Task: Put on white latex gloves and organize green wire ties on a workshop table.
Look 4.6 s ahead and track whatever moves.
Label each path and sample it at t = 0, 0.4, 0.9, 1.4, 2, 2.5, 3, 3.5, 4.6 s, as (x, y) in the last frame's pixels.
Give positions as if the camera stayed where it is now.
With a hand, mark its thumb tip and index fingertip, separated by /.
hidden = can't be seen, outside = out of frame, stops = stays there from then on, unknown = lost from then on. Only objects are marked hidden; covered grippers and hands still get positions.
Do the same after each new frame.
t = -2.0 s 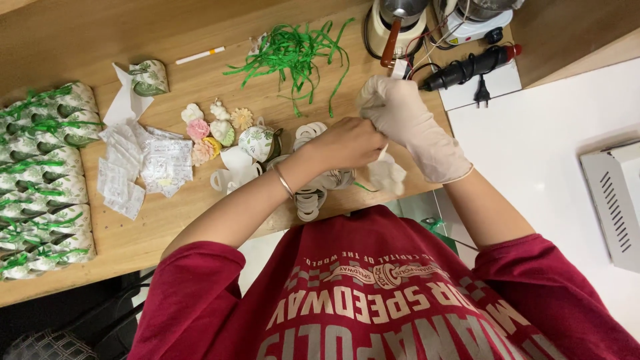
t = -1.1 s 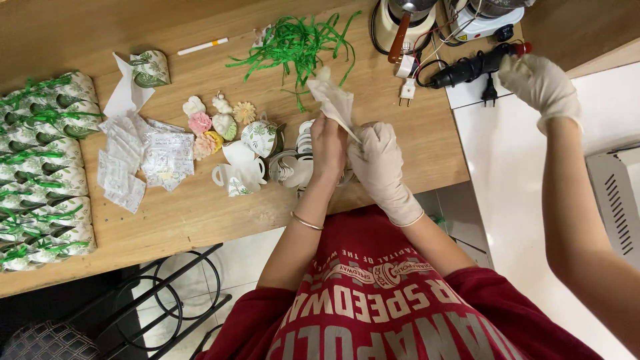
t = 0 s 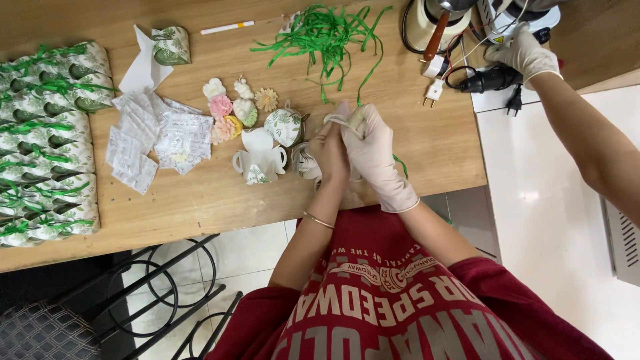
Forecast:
left hand: (339, 132)/(344, 132) (351, 125)/(346, 112) (339, 124)/(339, 123) (344, 120)/(337, 117) (326, 103)/(335, 94) (340, 135)/(350, 128) (328, 126)/(346, 125) (327, 136)/(334, 133) (341, 135)/(346, 134)
right hand: (347, 123)/(356, 130) (344, 126)/(354, 120) (335, 128)/(344, 119) (332, 128)/(334, 116) (372, 115)/(383, 99) (390, 100)/(392, 93) (418, 69)/(416, 66) (342, 145)/(348, 135) (358, 137)/(365, 123)

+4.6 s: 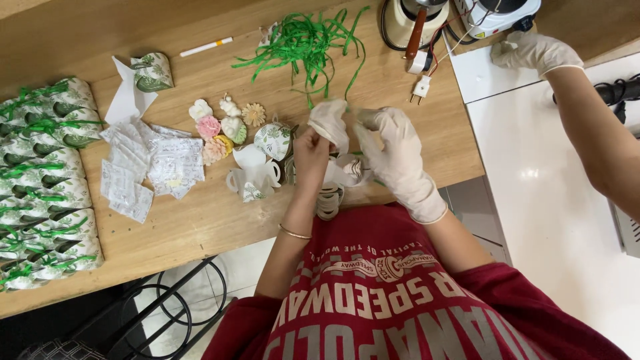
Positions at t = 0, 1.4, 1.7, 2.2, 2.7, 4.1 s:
left hand: (335, 135)/(340, 133) (345, 98)/(352, 90) (329, 91)/(348, 87) (332, 65)/(346, 58) (305, 44)/(342, 11) (310, 53)/(343, 32)
right hand: (349, 137)/(355, 123) (354, 140)/(354, 131) (349, 140)/(350, 129) (340, 136)/(342, 125) (351, 120)/(360, 96) (341, 154)/(342, 142)

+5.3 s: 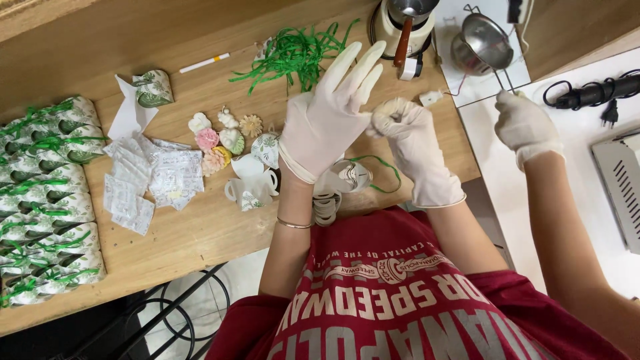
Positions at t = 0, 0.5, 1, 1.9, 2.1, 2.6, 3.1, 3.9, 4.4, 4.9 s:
left hand: (360, 101)/(378, 63) (301, 70)/(335, 24) (308, 63)/(385, 44) (324, 84)/(362, 44) (297, 73)/(341, 25) (313, 70)/(366, 51) (319, 57)/(353, 22) (360, 66)/(320, 58) (320, 65)/(332, 22) (357, 85)/(350, 58)
right hand: (378, 117)/(379, 119) (397, 106)/(395, 103) (405, 100)/(400, 108) (414, 96)/(416, 104) (403, 101)/(405, 104) (382, 105)/(380, 112) (341, 153)/(340, 132) (356, 151)/(350, 143) (350, 104)/(355, 104) (342, 115)/(340, 119)

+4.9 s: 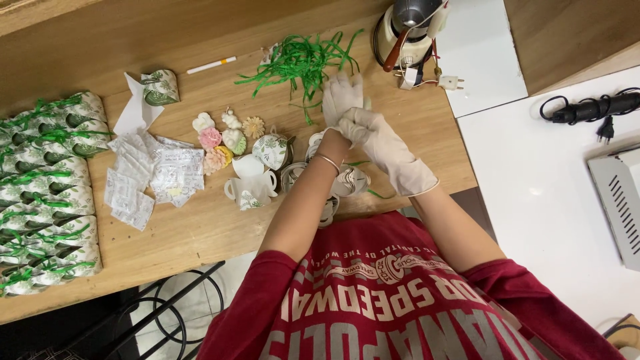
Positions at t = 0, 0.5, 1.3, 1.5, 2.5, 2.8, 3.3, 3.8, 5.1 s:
green ribbon tie: hidden hidden hidden hidden hidden hidden hidden (303, 175) (357, 161)
left hand: (357, 94)/(352, 67) (364, 73)/(360, 49) (282, 73)/(284, 63) (251, 93)/(267, 73) (266, 116)/(268, 108) (299, 134)/(276, 111) (299, 145)/(292, 145) (312, 191)/(305, 194) (301, 249)/(299, 242)
right hand: (342, 122)/(340, 126) (356, 139)/(362, 123) (325, 185)/(318, 169) (322, 183)/(320, 170) (403, 161)/(402, 160) (388, 184)/(387, 180) (364, 182)/(363, 179) (299, 153)/(294, 168) (384, 80)/(358, 99)

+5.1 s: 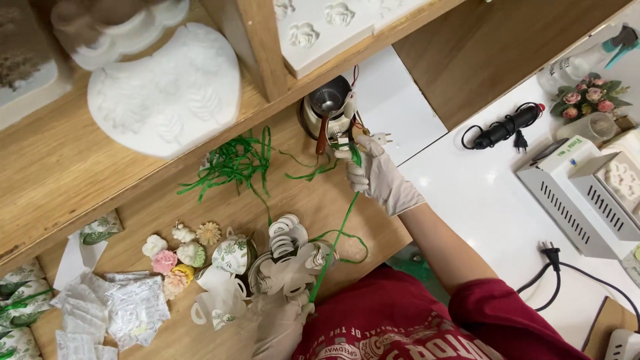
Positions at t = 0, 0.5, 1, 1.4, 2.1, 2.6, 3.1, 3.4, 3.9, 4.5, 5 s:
green ribbon tie: (348, 212) (360, 209) (364, 206) (367, 229) (381, 228) (387, 227) (383, 223) (346, 227) (351, 212) (370, 196) (383, 188)
thin green ribbon tie: (312, 172) (328, 162) (325, 161) (319, 164) (308, 172) (321, 177) (311, 169) stops
left hand: (307, 305)/(304, 297) (292, 299)/(293, 300) (296, 301)/(298, 303) (327, 255)/(298, 208) (306, 209)/(312, 219) (287, 198)/(292, 203) (249, 192)/(255, 181) (342, 218)/(340, 203) (340, 230)/(332, 206) (377, 232)/(328, 183) (363, 212)/(367, 219)
right hand: (362, 135)/(340, 155) (385, 132)/(363, 150) (385, 130)/(363, 151) (359, 165)/(352, 195) (364, 175)/(359, 203) (365, 205)/(364, 213) (378, 154)/(360, 173) (327, 179)/(320, 197) (365, 146)/(364, 171) (393, 124)/(392, 158) (422, 121)/(403, 136)

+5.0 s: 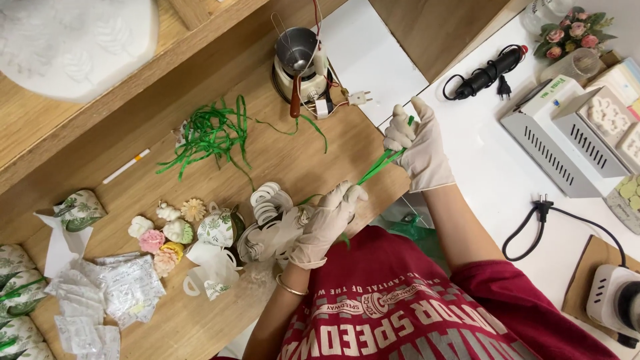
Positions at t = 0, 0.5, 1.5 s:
green ribbon tie: (378, 166) (343, 161) (391, 219)
left hand: (358, 190)/(362, 198) (350, 183)/(347, 175) (232, 186)/(224, 182)
right hand: (418, 96)/(399, 112) (363, 168)/(347, 174) (407, 183)/(395, 189)

